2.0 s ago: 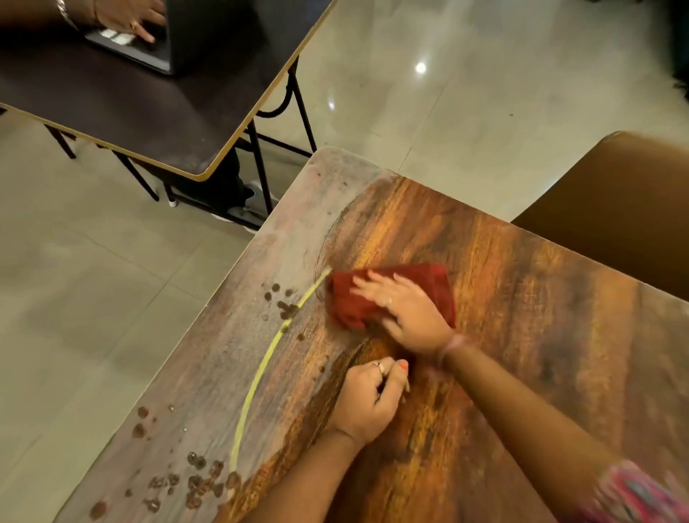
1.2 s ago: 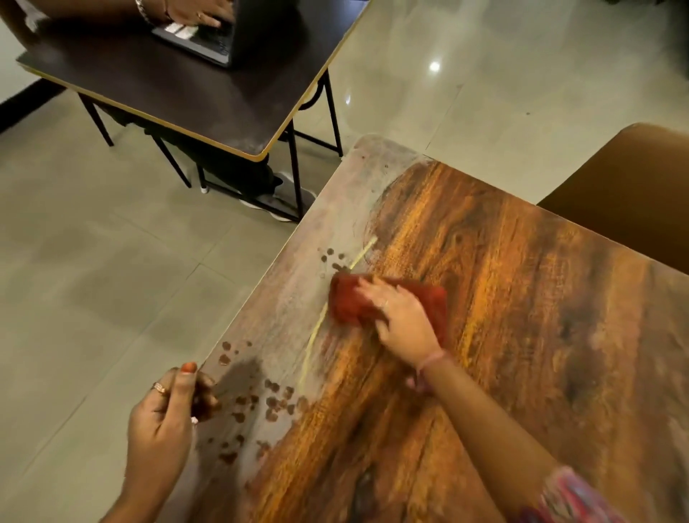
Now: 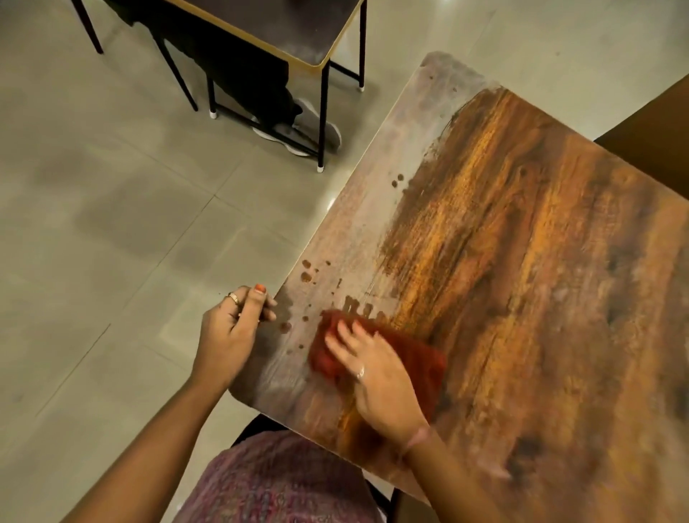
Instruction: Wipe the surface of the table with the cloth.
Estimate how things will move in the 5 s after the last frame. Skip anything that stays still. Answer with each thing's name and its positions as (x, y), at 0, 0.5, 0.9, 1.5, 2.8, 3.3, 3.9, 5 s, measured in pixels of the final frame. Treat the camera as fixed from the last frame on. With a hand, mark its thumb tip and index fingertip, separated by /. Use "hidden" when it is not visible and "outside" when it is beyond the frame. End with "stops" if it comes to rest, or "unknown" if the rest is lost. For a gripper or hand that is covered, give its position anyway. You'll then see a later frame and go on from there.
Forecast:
folded dark red cloth: (377, 361) (372, 325) (445, 405) (341, 407) (265, 381) (386, 225) (420, 235) (428, 168)
left hand: (258, 287)/(275, 308) (247, 318)/(259, 324) (255, 321)/(273, 325) (215, 339)/(261, 338) (242, 281)/(279, 309) (255, 280)/(286, 301) (317, 231)/(325, 235) (319, 200)/(329, 235)
right hand: (361, 368)/(331, 332) (349, 328)/(339, 282) (416, 397)/(416, 348) (317, 410)/(303, 363) (225, 375)/(239, 336) (372, 212)/(375, 179) (398, 219)/(400, 197) (392, 162)/(404, 131)

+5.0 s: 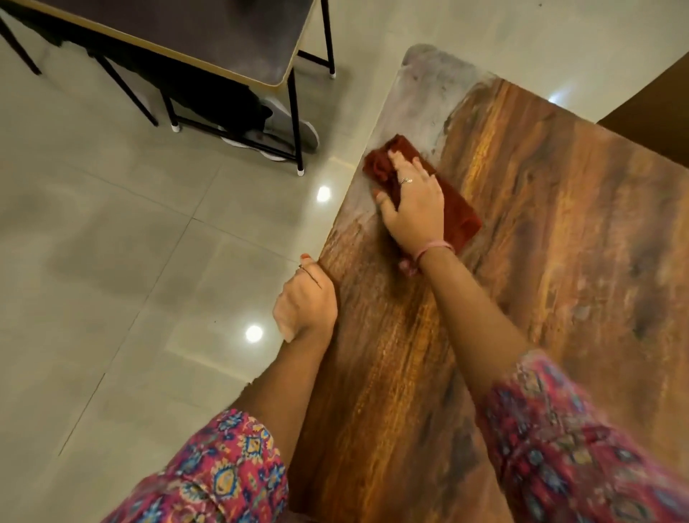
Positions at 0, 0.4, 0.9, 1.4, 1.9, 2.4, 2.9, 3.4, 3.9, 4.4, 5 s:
folded dark red cloth: (422, 196) (420, 182) (424, 195) (443, 205) (449, 229) (476, 258) (500, 274) (409, 380) (383, 247) (359, 293) (343, 426)
left hand: (303, 254)/(320, 287) (297, 254)/(316, 283) (298, 255)/(319, 289) (299, 256)/(320, 291) (300, 257)/(319, 291) (300, 256)/(317, 291) (300, 256)/(316, 289) (295, 255)/(302, 276) (290, 261)/(327, 269) (296, 259)/(318, 272) (313, 236)/(334, 251)
right hand: (380, 195)/(390, 155) (397, 175)/(379, 152) (403, 187)/(390, 154) (419, 188)/(418, 162) (427, 216)/(412, 190) (468, 235)/(460, 209) (496, 253)/(496, 226) (376, 373)/(356, 343) (359, 235)/(342, 202) (338, 289)/(319, 252) (289, 425)/(288, 392)

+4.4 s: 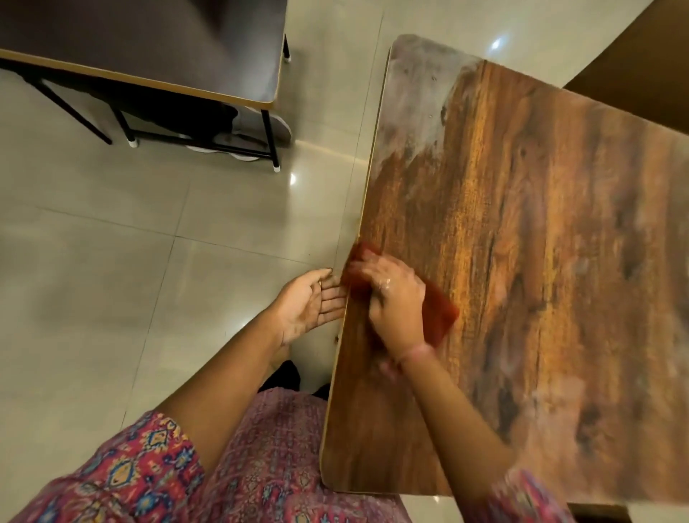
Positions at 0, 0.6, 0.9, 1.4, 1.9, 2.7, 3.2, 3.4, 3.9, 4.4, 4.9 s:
folded dark red cloth: (399, 294) (411, 414) (415, 263) (423, 209) (462, 176) (435, 145) (428, 189) (443, 140) (427, 185) (424, 107) (442, 80)
left hand: (329, 272)/(353, 281) (341, 248)/(365, 259) (348, 192)/(375, 209) (345, 184)/(361, 186) (400, 207)/(411, 201) (399, 213)/(403, 223) (399, 213)/(401, 224) (398, 215)/(402, 225) (399, 213)/(401, 224) (395, 208)/(402, 215) (397, 209)/(405, 216)
right hand: (378, 294)/(355, 264) (363, 424)/(353, 395) (376, 253)/(366, 234) (384, 199)/(379, 177) (432, 163)/(424, 140) (420, 107)/(434, 92) (395, 182)/(386, 156) (416, 110)/(415, 90) (396, 168)/(390, 146) (396, 74)/(400, 54) (430, 35)/(437, 19)

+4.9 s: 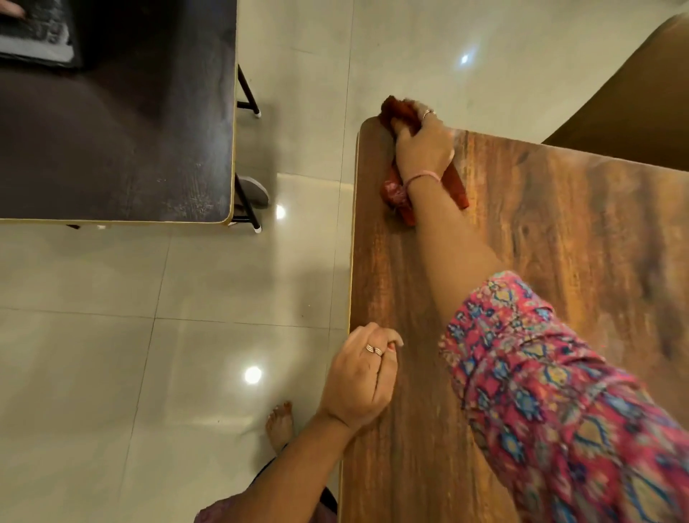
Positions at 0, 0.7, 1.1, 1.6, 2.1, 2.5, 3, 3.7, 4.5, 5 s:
folded dark red cloth: (422, 162) (450, 187) (467, 168) (463, 177) (473, 220) (488, 186) (395, 282) (412, 227) outside outside
left hand: (389, 341)/(400, 342) (391, 340)/(400, 344) (389, 341)/(401, 344) (391, 341)/(401, 342) (392, 342)/(402, 343) (392, 340)/(402, 343) (392, 343)/(399, 341) (356, 325)/(374, 329) outside outside
right hand: (402, 118)/(408, 98) (433, 148)/(435, 128) (456, 121)/(461, 105) (445, 139)/(455, 125) (451, 185)/(461, 161) (492, 146)/(503, 134) (348, 268)/(339, 243) (371, 201)/(379, 168) outside outside

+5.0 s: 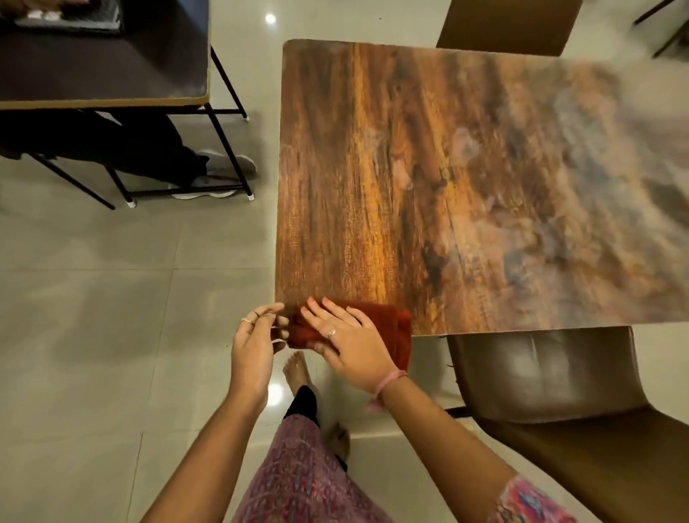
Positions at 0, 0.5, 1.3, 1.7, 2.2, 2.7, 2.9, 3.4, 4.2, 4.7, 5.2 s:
folded dark red cloth: (351, 331) (406, 147) (403, 129) (349, 195) (332, 95) (318, 76) (330, 59) (459, 76) (472, 135) (503, 203) (536, 288)
left hand: (268, 315)/(284, 307) (302, 216)/(316, 210) (317, 176)/(330, 173) (305, 163)/(317, 154) (296, 117)/(308, 107) (300, 125)/(309, 116) (298, 122)/(307, 113) (313, 110)/(323, 103) (361, 141)/(374, 136) (369, 166)/(381, 161) (345, 238)/(361, 232)
right hand: (313, 344)/(300, 309) (380, 136)/(384, 116) (378, 118)/(380, 99) (314, 205)/(306, 176) (307, 99)/(300, 74) (298, 86)/(284, 63) (310, 63)/(302, 40) (441, 59)/(458, 48) (447, 125)/(456, 104) (474, 199)/(476, 173) (509, 276)/(519, 247)

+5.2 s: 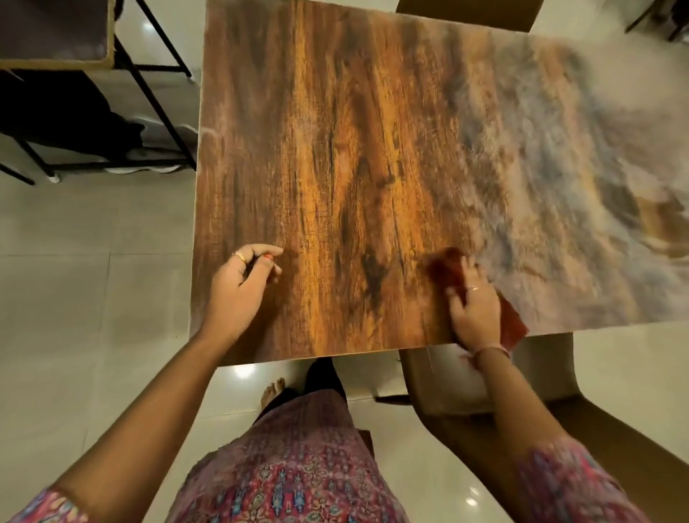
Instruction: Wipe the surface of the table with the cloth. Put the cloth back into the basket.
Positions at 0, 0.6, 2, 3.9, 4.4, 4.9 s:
folded dark red cloth: (477, 301) (389, 331) (323, 425) outside outside outside
left hand: (265, 256)/(282, 250) (278, 272)/(295, 265) (233, 369)/(252, 367) outside outside outside
right hand: (451, 287)/(464, 256) (362, 340)/(357, 297) (350, 401)/(316, 394) outside unknown

